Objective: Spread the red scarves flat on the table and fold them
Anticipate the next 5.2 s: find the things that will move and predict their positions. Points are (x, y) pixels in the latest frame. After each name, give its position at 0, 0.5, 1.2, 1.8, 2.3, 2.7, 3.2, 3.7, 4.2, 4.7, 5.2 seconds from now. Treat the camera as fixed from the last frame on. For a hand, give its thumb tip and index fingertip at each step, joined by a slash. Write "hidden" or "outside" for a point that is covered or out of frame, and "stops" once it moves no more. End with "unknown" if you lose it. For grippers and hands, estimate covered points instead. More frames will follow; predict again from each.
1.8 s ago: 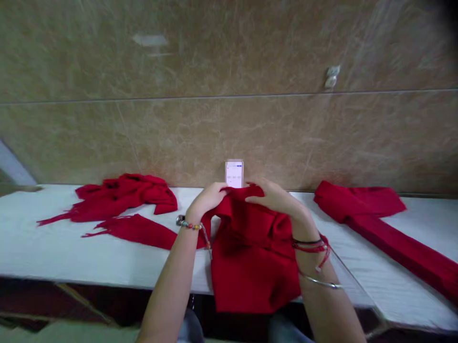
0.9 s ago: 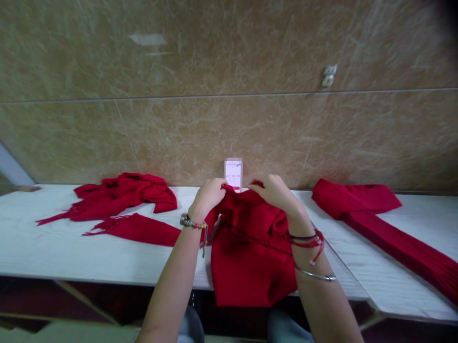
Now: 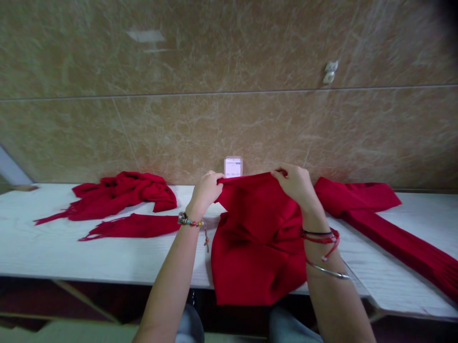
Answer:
left hand: (218, 183)/(228, 180) (224, 185)/(232, 183) (228, 187)/(231, 186) (225, 184)/(230, 183) (228, 181)/(233, 181) (229, 184)/(231, 186) (238, 190)/(238, 187) (230, 187)/(231, 188) (227, 185)/(233, 187) (220, 184)/(224, 182) (226, 184)/(230, 183)
right hand: (271, 173)/(268, 175) (249, 187)/(243, 188) (251, 179)/(247, 181) (254, 173)/(249, 176) (241, 184)/(239, 176) (250, 181)/(246, 183) (255, 173)/(250, 175) (254, 181)/(246, 181) (242, 191)/(237, 187) (257, 172)/(253, 173) (249, 182)/(240, 181)

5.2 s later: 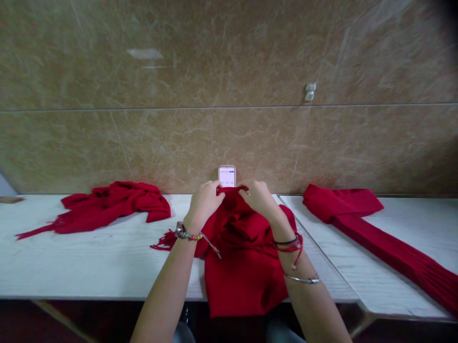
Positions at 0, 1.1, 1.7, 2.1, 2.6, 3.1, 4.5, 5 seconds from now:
left hand: (221, 193)/(224, 192) (214, 183)/(214, 175) (222, 191)/(227, 188) (218, 191)/(225, 186) (208, 191)/(216, 183) (213, 191)/(220, 185) (226, 189)/(232, 189) (230, 188)/(229, 178)
right hand: (243, 190)/(234, 189) (268, 172)/(265, 172) (250, 176)/(247, 179) (243, 196)/(239, 184) (261, 183)/(256, 181) (235, 193)/(233, 185) (239, 186)/(234, 183) (242, 182)/(238, 182)

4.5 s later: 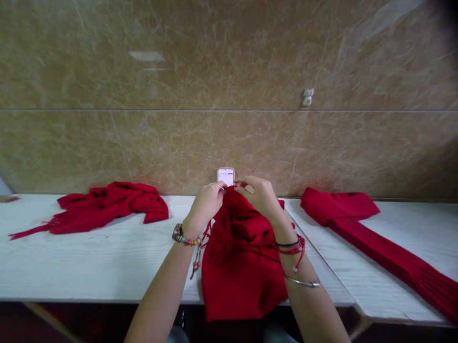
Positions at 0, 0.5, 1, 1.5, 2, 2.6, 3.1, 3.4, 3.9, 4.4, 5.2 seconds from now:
left hand: (224, 191)/(230, 191) (228, 190)/(227, 181) (227, 188)/(228, 175) (228, 207)/(233, 191) (226, 183)/(225, 173) (220, 182)/(220, 171) (240, 208)/(239, 190) (223, 191)/(223, 180) (219, 192)/(221, 179) (219, 194)/(220, 175) (231, 194)/(233, 190)
right hand: (237, 188)/(232, 185) (240, 185)/(236, 184) (240, 201)/(234, 183) (273, 185)/(264, 176) (237, 195)/(230, 187) (235, 205)/(224, 187) (259, 178)/(255, 179) (261, 194)/(249, 184) (237, 209)/(227, 189) (263, 183)/(260, 187) (250, 198)/(242, 196)

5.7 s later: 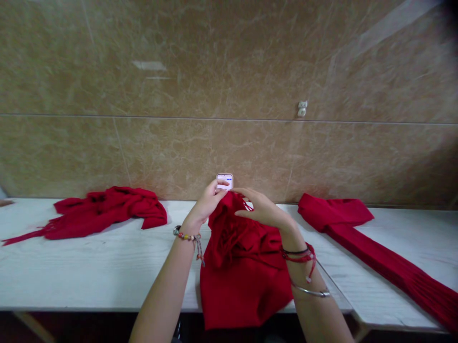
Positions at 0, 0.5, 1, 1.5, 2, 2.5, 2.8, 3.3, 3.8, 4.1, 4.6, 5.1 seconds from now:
red fringed scarf: (243, 261) (246, 257) (247, 257) (248, 262) (248, 259) (249, 262) (251, 262) (247, 262) (248, 259) (247, 268) (207, 240) (212, 236)
left hand: (228, 191)/(228, 186) (228, 197)/(230, 187) (214, 187)/(218, 182) (227, 211)/(231, 208) (231, 198)/(232, 199) (230, 197)/(235, 198) (231, 190)/(234, 194) (225, 191)/(228, 194) (235, 199)/(233, 201) (240, 244)/(243, 219) (208, 209)/(210, 205) (231, 204)/(228, 205)
right hand: (236, 209)/(229, 192) (263, 182)/(265, 184) (261, 197)/(257, 185) (267, 196)/(259, 196) (266, 196)/(262, 194) (265, 198)/(261, 200) (260, 204)/(254, 201) (251, 201)/(246, 202) (262, 186)/(260, 189) (261, 209)/(261, 214) (227, 191)/(225, 193) (258, 202)/(254, 205)

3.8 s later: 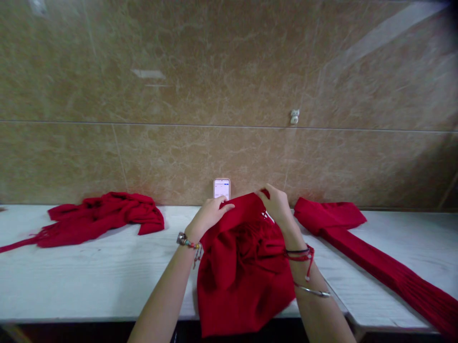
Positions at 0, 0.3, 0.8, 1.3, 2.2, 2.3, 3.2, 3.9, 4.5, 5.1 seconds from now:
red fringed scarf: (245, 263) (244, 273) (205, 244) (209, 241) (212, 244) (212, 244) (219, 244) (223, 245) (226, 253) (229, 245)
left hand: (232, 204)/(230, 205) (237, 249)/(240, 223) (205, 213)/(207, 209) (227, 208)/(225, 209) (230, 218)/(232, 217) (229, 217)/(227, 218) (236, 214)/(237, 215) (230, 206)/(230, 210) (213, 204)/(221, 203) (199, 210)/(189, 192)
right hand: (258, 190)/(256, 194) (257, 213)/(258, 218) (224, 195)/(222, 198) (254, 206)/(251, 209) (240, 219)/(243, 217) (247, 207)/(251, 207) (237, 217)/(238, 218) (236, 204)/(235, 208) (237, 216)/(233, 201) (257, 193)/(251, 192)

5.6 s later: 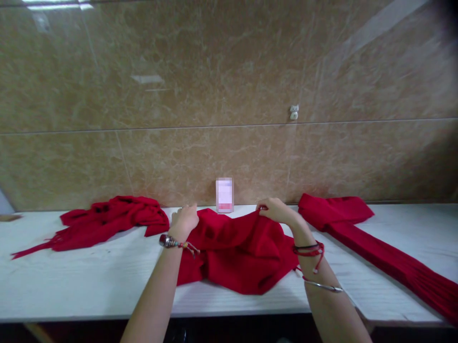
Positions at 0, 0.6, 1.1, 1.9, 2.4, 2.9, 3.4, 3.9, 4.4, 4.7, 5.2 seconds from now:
left hand: (199, 212)/(201, 205) (217, 203)/(216, 208) (224, 204)/(225, 204) (217, 209)/(219, 211) (228, 199)/(227, 205) (214, 201)/(215, 206) (225, 212)/(224, 211) (231, 201)/(232, 204) (213, 203)/(212, 206) (226, 208)/(226, 207) (221, 206)/(217, 207)
right hand: (262, 211)/(256, 214) (272, 188)/(270, 192) (238, 207)/(232, 208) (243, 208)/(240, 211) (237, 213)/(233, 195) (262, 185)/(262, 187) (245, 196)/(243, 198) (245, 215)/(240, 193) (261, 194)/(257, 192) (235, 210)/(230, 205) (238, 217)/(231, 199)

